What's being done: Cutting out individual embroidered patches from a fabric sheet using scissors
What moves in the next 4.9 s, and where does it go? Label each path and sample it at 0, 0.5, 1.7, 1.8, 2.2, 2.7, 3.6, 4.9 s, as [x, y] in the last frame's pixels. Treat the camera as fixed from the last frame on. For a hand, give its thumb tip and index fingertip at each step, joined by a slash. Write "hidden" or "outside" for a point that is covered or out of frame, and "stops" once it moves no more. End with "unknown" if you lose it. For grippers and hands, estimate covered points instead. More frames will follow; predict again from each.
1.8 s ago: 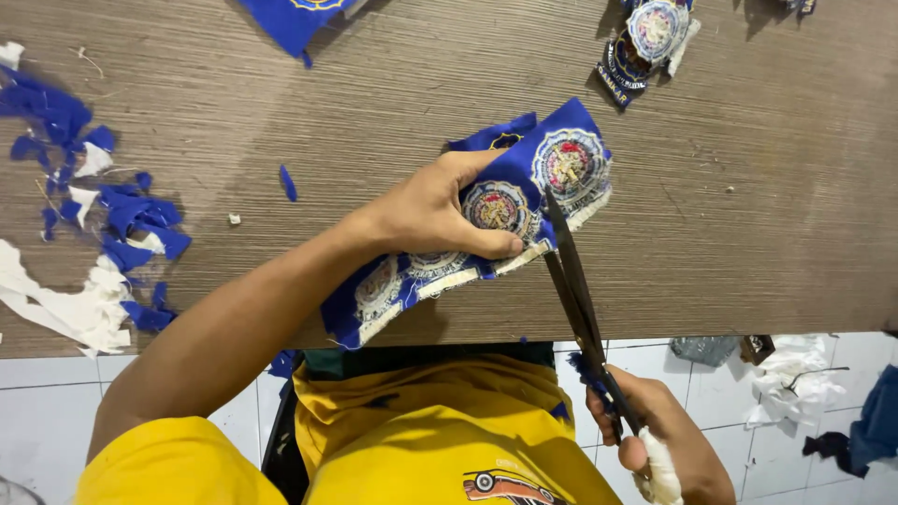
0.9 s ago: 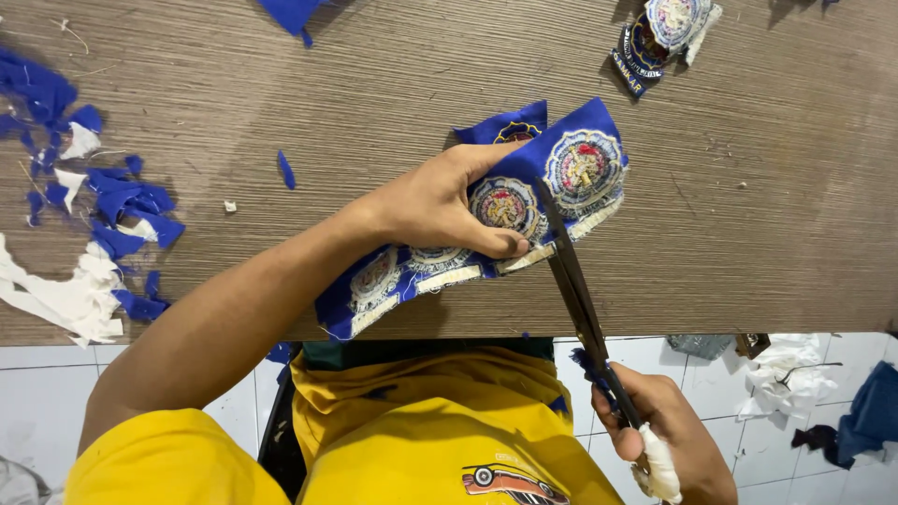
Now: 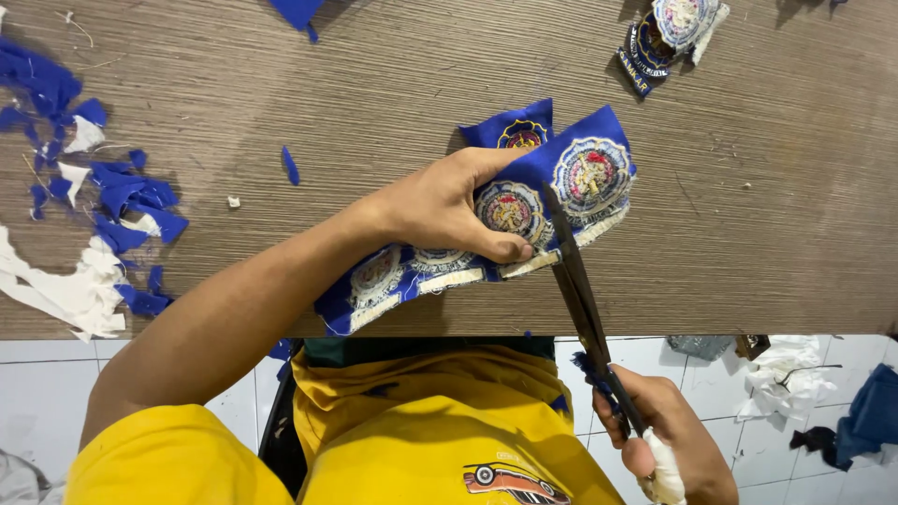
large black scissors: [593, 344] [594, 344] [598, 329] [594, 329] [583, 326] stops
blue fabric strip of embroidered patches: [480, 230] [481, 230] [476, 251] [480, 251] [495, 251] [509, 238] [498, 242] [458, 261]
left hand: [525, 253]/[561, 191] [524, 251]/[559, 187] [540, 235]/[548, 204] [544, 242]/[555, 200] [543, 236]/[556, 163] [543, 242]/[563, 133] [540, 241]/[577, 107] [537, 223]/[552, 69]
right hand: [652, 452]/[605, 423] [648, 446]/[606, 423] [595, 401]/[598, 409] [655, 452]/[593, 409] [638, 441]/[568, 406] [625, 427]/[567, 394] [615, 425]/[573, 398] [570, 391]/[585, 399]

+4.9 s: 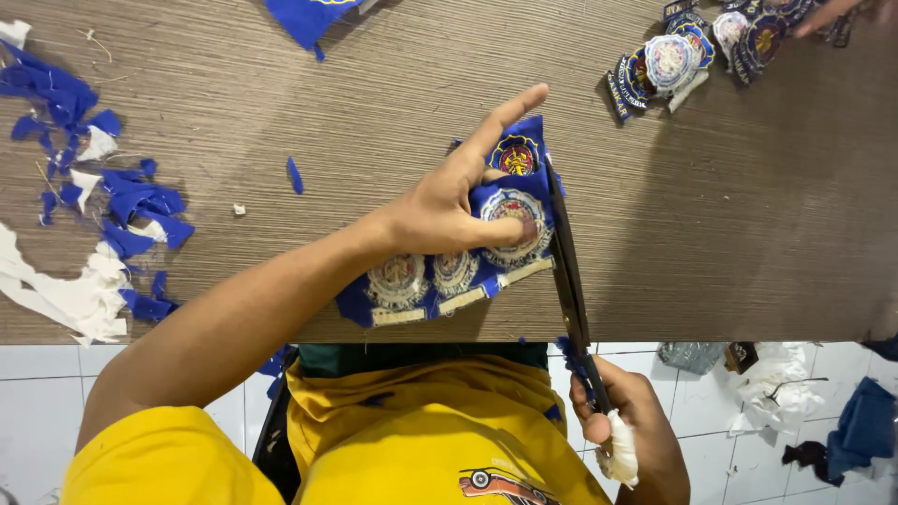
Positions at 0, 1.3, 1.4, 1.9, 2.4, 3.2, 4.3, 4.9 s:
large black scissors: [577, 325] [565, 322] [564, 320] [601, 296] [600, 314] [592, 332] [594, 334] [582, 327]
blue fabric strip of embroidered patches: [456, 267] [442, 271] [442, 270] [501, 200] [502, 180] [511, 199] [503, 216] [500, 241]
left hand: [530, 230]/[543, 89] [536, 255]/[518, 248] [535, 253]/[532, 243] [520, 195]/[516, 90] [529, 197]/[526, 165] [523, 225]/[533, 203] [509, 236]/[541, 213] [540, 242]/[537, 119]
right hand: [564, 396]/[578, 404] [604, 421]/[570, 404] [615, 428]/[568, 404] [613, 399]/[581, 381] [632, 423]/[575, 389] [670, 446]/[592, 409] [658, 431]/[621, 422] [648, 440]/[578, 404]

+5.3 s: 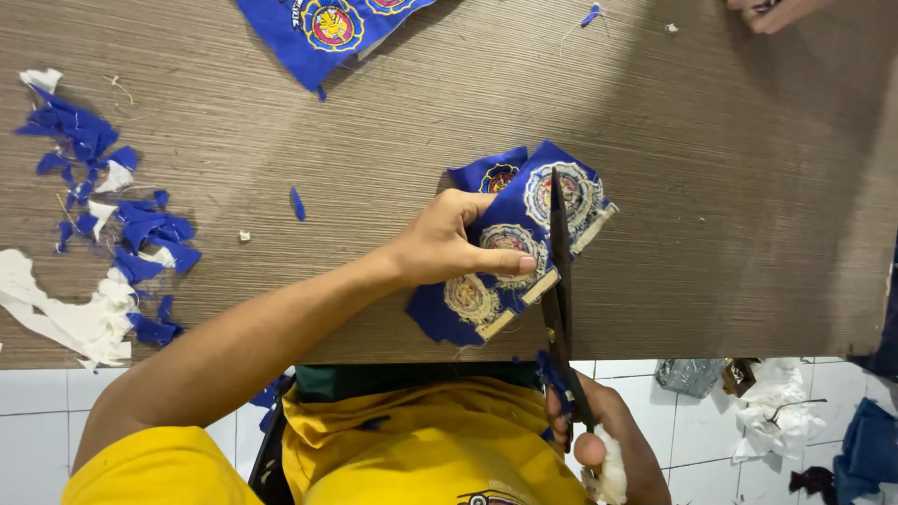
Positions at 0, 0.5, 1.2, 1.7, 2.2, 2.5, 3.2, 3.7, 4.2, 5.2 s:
large black scissors: [558, 334] [558, 331] [558, 332] [561, 335] [565, 338] [563, 345] [563, 348] [553, 343] [592, 309] [542, 336]
blue fabric strip of embroidered patches: [511, 248] [506, 251] [492, 260] [473, 274] [467, 287] [472, 283] [468, 275] [461, 285] [482, 203] [463, 114]
small stack of blue cut patches: [495, 175] [495, 175] [495, 175] [495, 175] [495, 175] [495, 175] [495, 175] [495, 175] [495, 175] [528, 212]
left hand: [529, 268]/[522, 248] [527, 272]/[528, 243] [524, 271]/[528, 240] [517, 277]/[512, 230] [515, 280]/[547, 185] [518, 284]/[531, 220] [516, 280]/[538, 241] [514, 284]/[532, 268] [498, 193]/[474, 93] [485, 149]/[454, 87]
right hand: [617, 446]/[549, 414] [603, 438]/[548, 409] [595, 437]/[559, 417] [584, 440]/[570, 416] [577, 423]/[572, 422] [619, 451]/[570, 432] [634, 445]/[585, 433] [617, 452]/[559, 421] [606, 410]/[576, 395] [589, 424]/[538, 419]

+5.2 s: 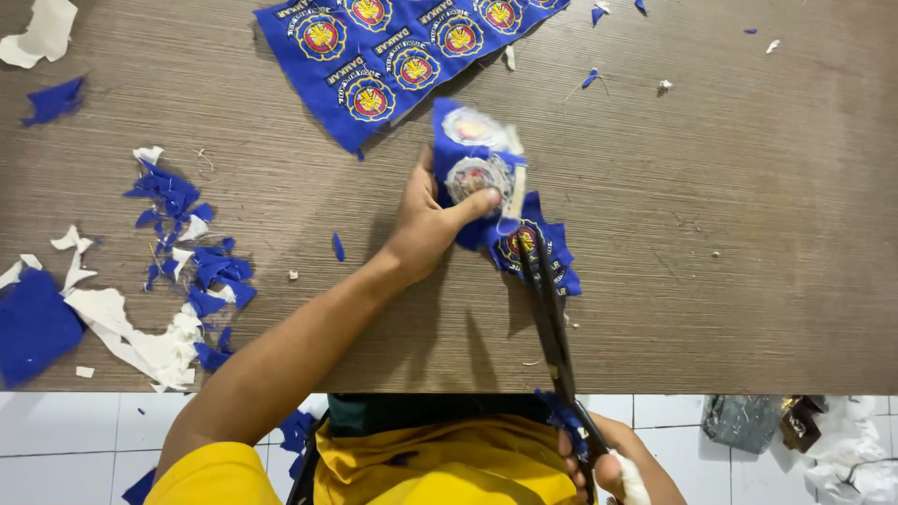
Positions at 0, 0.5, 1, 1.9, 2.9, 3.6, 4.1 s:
large black scissors: [560, 368] [573, 347] [581, 368] [580, 357] [582, 354] [573, 345] [571, 335]
blue fabric strip of embroidered patches: [477, 168] [464, 157] [514, 196] [501, 228] [502, 230] [526, 235] [521, 240]
small stack of blue cut patches: [532, 247] [580, 234] stops
left hand: [497, 196]/[469, 146] [483, 197]/[482, 176] [522, 251]/[518, 215] [520, 265]/[521, 184] [519, 243]/[522, 171] [525, 265]/[535, 190] [527, 268]/[523, 182]
right hand: [608, 453]/[562, 453] [580, 435]/[568, 424] [634, 469]/[578, 446] [606, 437]/[595, 437] [592, 436]/[592, 434] [618, 449]/[573, 427] [610, 438]/[565, 406]

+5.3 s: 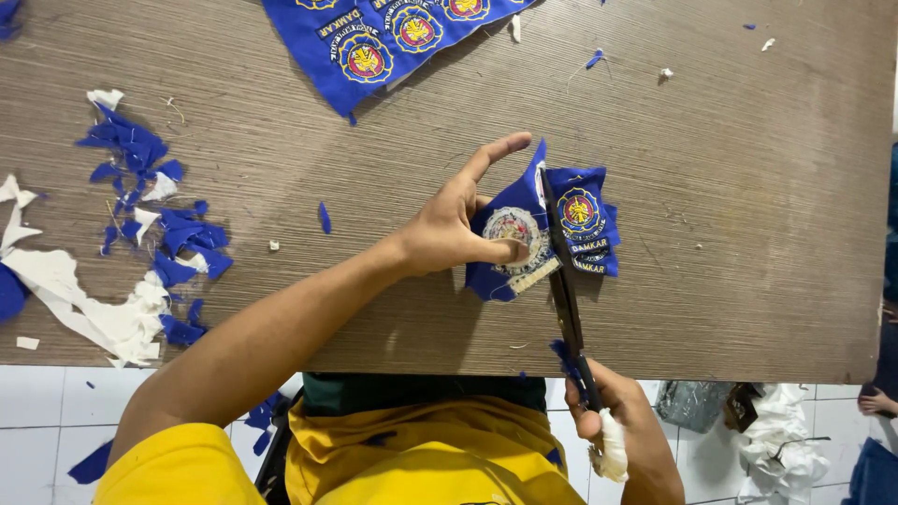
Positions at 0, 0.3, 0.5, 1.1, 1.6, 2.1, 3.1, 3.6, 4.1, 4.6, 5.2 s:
large black scissors: [570, 325] [570, 327] [569, 330] [562, 326] [569, 344] [561, 330] [560, 321] [543, 324] [608, 303] [629, 289] [610, 273]
blue fabric strip of embroidered patches: [512, 236] [507, 237] [507, 237] [506, 238] [503, 257] [505, 250] [499, 159] [479, 132] [500, 161] [483, 175] [490, 193]
small stack of blue cut patches: [582, 219] [582, 219] [582, 219] [582, 219] [582, 219] [582, 219] [582, 219] [582, 219] [674, 217] stops
single blue embroidered patch: hidden hidden hidden hidden hidden [524, 249] [524, 249] [524, 249] [618, 224] stops
left hand: [524, 256]/[529, 139] [522, 256]/[535, 161] [519, 256]/[546, 155] [522, 254]/[551, 166] [525, 255]/[523, 233] [527, 243]/[498, 238] [487, 148]/[468, 149] [479, 151]/[463, 117] [496, 161]/[495, 148] [497, 175]/[496, 166] [508, 193]/[502, 190]
right hand: [567, 396]/[565, 399] [570, 409]/[557, 357] [561, 401]/[568, 405] [570, 401]/[569, 406] [630, 450]/[563, 364] [623, 439]/[562, 401] [592, 413]/[567, 408] [561, 392]/[563, 409] [608, 354]/[594, 368] [584, 361]/[577, 358] [567, 339]/[635, 355]

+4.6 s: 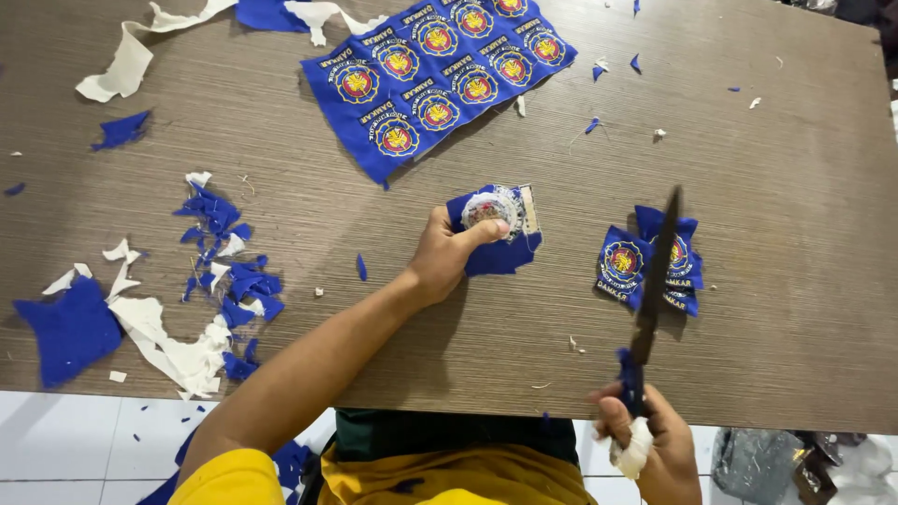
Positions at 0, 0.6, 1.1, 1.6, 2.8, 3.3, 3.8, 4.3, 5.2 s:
large black scissors: [644, 330] [621, 312] [622, 312] [632, 313] [676, 336] [643, 322] [630, 315] stops
blue fabric strip of embroidered patches: [495, 227] [503, 243] [503, 246] [504, 251] [505, 230] [503, 231] [497, 213] [496, 215] [504, 229]
left hand: [508, 227]/[507, 220] [518, 242]/[513, 240] [515, 247]/[515, 235] [518, 252]/[517, 240] [521, 246]/[516, 231] [520, 237]/[511, 221] [506, 216]/[500, 214] [511, 223]/[505, 216] [519, 233]/[508, 231]
right hand: [606, 402]/[599, 399] [585, 378]/[653, 392] [593, 380]/[659, 380] [608, 369]/[671, 391] [655, 371]/[726, 411] [614, 370]/[678, 406] [605, 382]/[645, 375] [598, 349]/[663, 377] [599, 350]/[667, 371]

